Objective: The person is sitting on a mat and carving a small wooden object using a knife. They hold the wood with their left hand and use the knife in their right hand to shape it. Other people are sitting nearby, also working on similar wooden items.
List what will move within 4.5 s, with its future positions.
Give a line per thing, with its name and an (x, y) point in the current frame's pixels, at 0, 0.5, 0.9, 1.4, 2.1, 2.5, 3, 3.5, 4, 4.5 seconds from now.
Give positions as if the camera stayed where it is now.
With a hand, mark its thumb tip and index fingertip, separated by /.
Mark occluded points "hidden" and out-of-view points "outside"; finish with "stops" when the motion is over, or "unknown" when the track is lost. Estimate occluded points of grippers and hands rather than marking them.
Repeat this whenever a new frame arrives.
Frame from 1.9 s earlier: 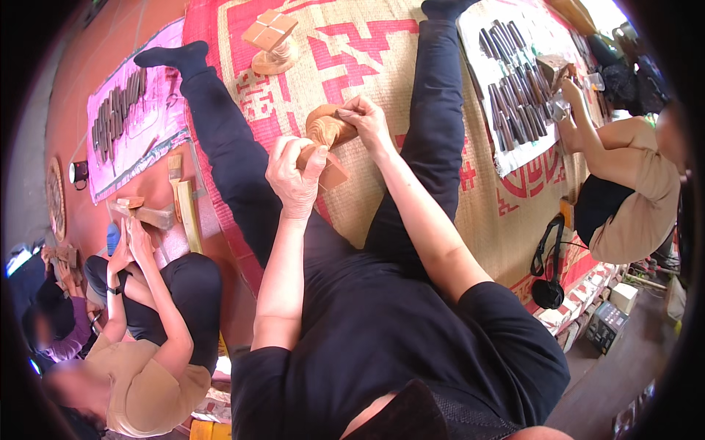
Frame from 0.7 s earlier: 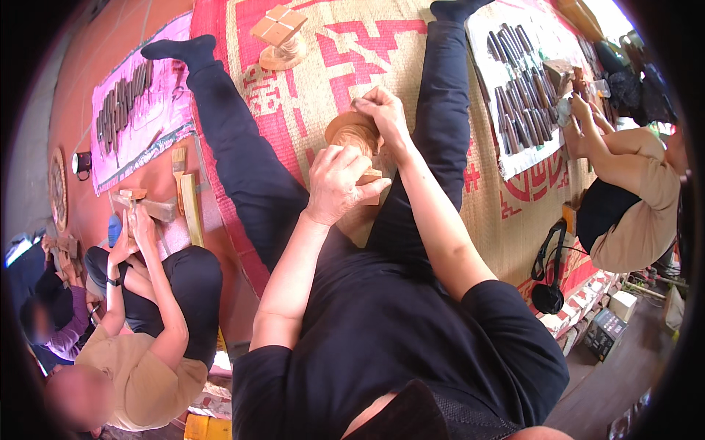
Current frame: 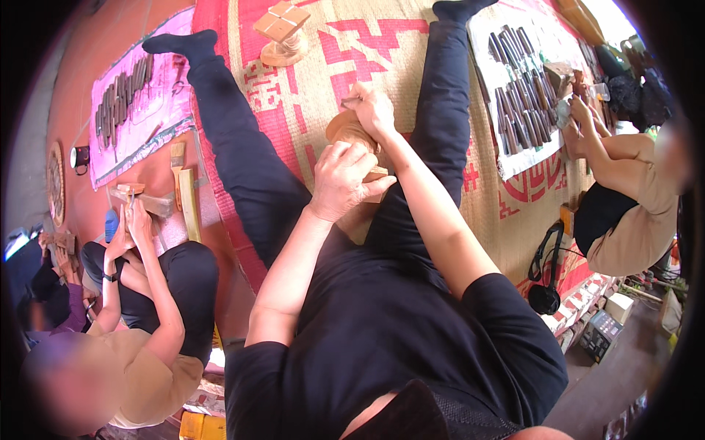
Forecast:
small dark carving tool: (350, 100) (343, 103) (337, 106) (335, 102) (330, 114) (329, 116) (328, 116) (330, 113) (338, 110) (346, 107)
left hand: (389, 178)/(371, 165) (385, 182)/(372, 167) (385, 181)/(368, 168) (384, 183)/(368, 170) (382, 176)/(366, 163) (381, 180)/(366, 167) (382, 179)/(366, 167) (384, 176)/(369, 164) (350, 154)/(324, 129) (348, 157)/(350, 140)
right hand: (345, 105)/(354, 101) (343, 104)/(343, 101) (338, 108)/(344, 105) (331, 103)/(338, 102) (328, 121)/(337, 117) (326, 119)/(334, 117) (328, 122)/(336, 119) (330, 116)/(335, 116) (337, 115)/(342, 110) (341, 112)/(347, 108)

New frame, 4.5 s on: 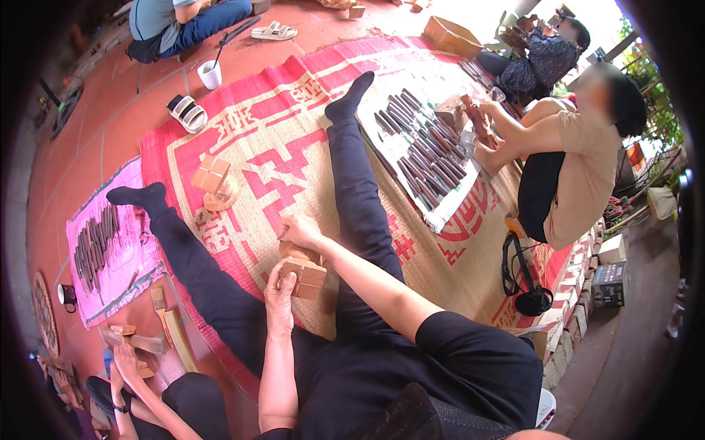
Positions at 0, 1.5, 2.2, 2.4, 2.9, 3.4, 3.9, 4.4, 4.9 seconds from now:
carved wooden figure with square block and round base: (302, 266) (296, 261) (296, 260) (298, 259) (297, 259) (294, 260) (292, 259) (289, 257) (284, 255)
small dark carving tool: (283, 231) (301, 217) (288, 233) (294, 216) (288, 224) (282, 223) (292, 232) (290, 232) (283, 228)
left hand: (292, 274)/(291, 260) (296, 268)/(292, 275) (302, 263)/(295, 270) (300, 265)/(293, 272) (300, 263)/(294, 270) (309, 264)/(299, 273) (324, 273)/(313, 278) (320, 268)/(311, 275) (311, 265)/(302, 273)
right hand: (280, 237)/(284, 232) (295, 220)/(299, 220) (286, 233)/(291, 230) (287, 220)/(293, 217) (281, 228)/(288, 222) (276, 228)/(279, 224) (285, 233)/(290, 232) (282, 233)/(285, 233) (276, 228)/(279, 226)

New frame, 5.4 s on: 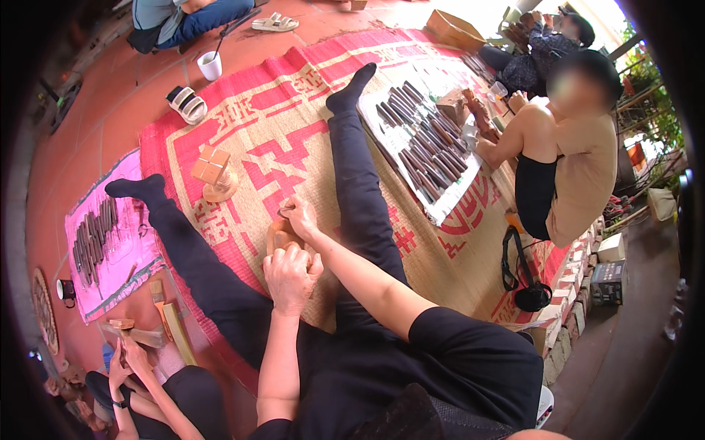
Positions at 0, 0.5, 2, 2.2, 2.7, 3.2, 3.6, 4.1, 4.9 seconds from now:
carved wooden figure with square block and round base: (286, 243) (283, 242) (282, 242) (284, 242) (280, 243) (279, 243) (279, 243) (267, 246) (283, 243)
left hand: (316, 256)/(306, 265) (310, 255)/(300, 264) (305, 251)/(296, 259) (302, 254)/(294, 261) (299, 253)/(291, 261) (299, 252)/(292, 258) (297, 252)/(290, 258) (296, 251)/(289, 255) (299, 238)/(291, 244)
right hand: (278, 210)/(282, 208) (276, 210)/(279, 208) (277, 216)/(282, 217) (279, 213)/(281, 214) (272, 218)/(275, 218) (272, 223)/(274, 221) (274, 221)/(277, 219) (280, 229)/(278, 222) (279, 201)/(286, 203)

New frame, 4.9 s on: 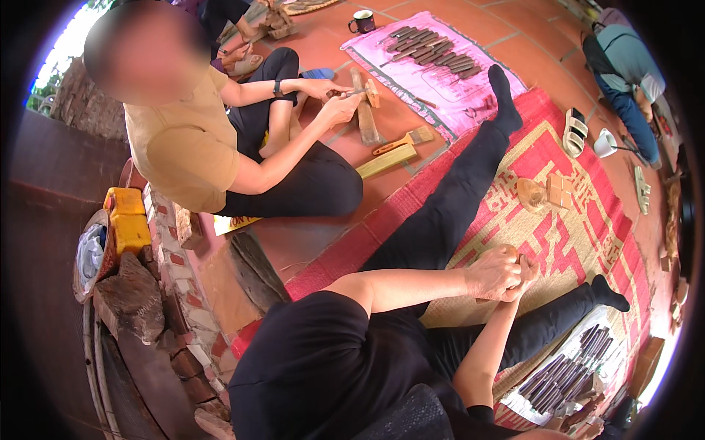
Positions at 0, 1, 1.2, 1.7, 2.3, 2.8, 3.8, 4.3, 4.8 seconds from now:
left hand: (515, 292)/(507, 284) (514, 296)/(505, 288) (518, 293)/(510, 285) (518, 296)/(512, 289) (510, 307)/(504, 300) (503, 307)/(497, 299) (503, 310)/(496, 302) stops
right hand: (525, 256)/(524, 263) (526, 259)/(525, 265) (523, 258)/(522, 264) (521, 257)/(520, 261) (515, 258)/(516, 261) (517, 254)/(517, 258) stops

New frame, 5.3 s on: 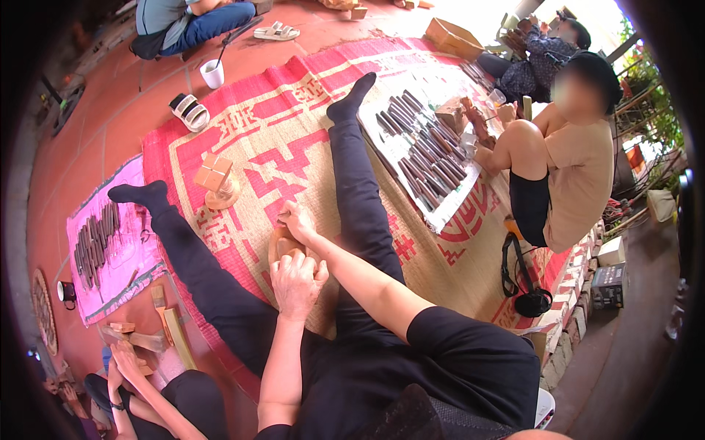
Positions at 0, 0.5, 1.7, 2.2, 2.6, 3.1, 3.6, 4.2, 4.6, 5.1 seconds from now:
left hand: (321, 264)/(311, 270) (317, 262)/(307, 271) (318, 259)/(307, 268) (312, 258)/(302, 266) (311, 261)/(302, 269) (308, 259)/(299, 267) (314, 261)/(305, 268) (312, 259)/(302, 267) (309, 262)/(300, 269) (302, 254)/(292, 262)
right hand: (277, 216)/(282, 216) (280, 216)/(282, 215) (277, 220)/(279, 220) (274, 231)/(278, 229) (281, 225)/(282, 225) (274, 231)/(278, 228) (279, 232)/(281, 230) (276, 231)/(281, 231) (278, 217)/(285, 217) (270, 230)/(277, 228)

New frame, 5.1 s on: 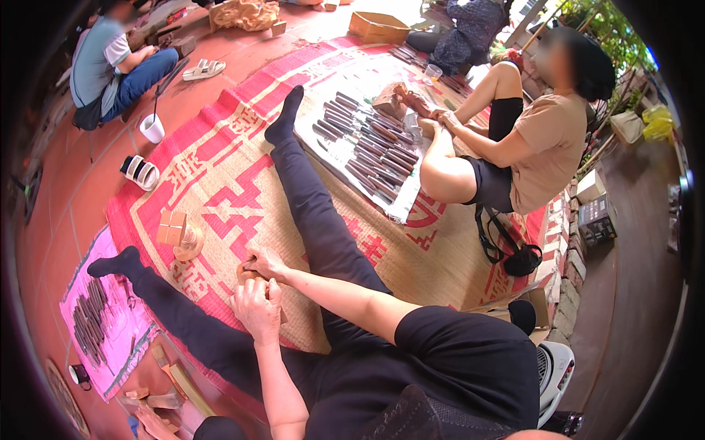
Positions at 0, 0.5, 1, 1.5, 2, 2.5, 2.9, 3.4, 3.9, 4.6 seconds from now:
left hand: (273, 282)/(267, 292) (268, 283)/(262, 288) (276, 285)/(269, 292) (274, 286)/(268, 293) (272, 289)/(266, 293) (272, 289)/(266, 294) (275, 288)/(269, 297) (277, 287)/(270, 296) (272, 288)/(266, 297) (262, 291)/(258, 300)

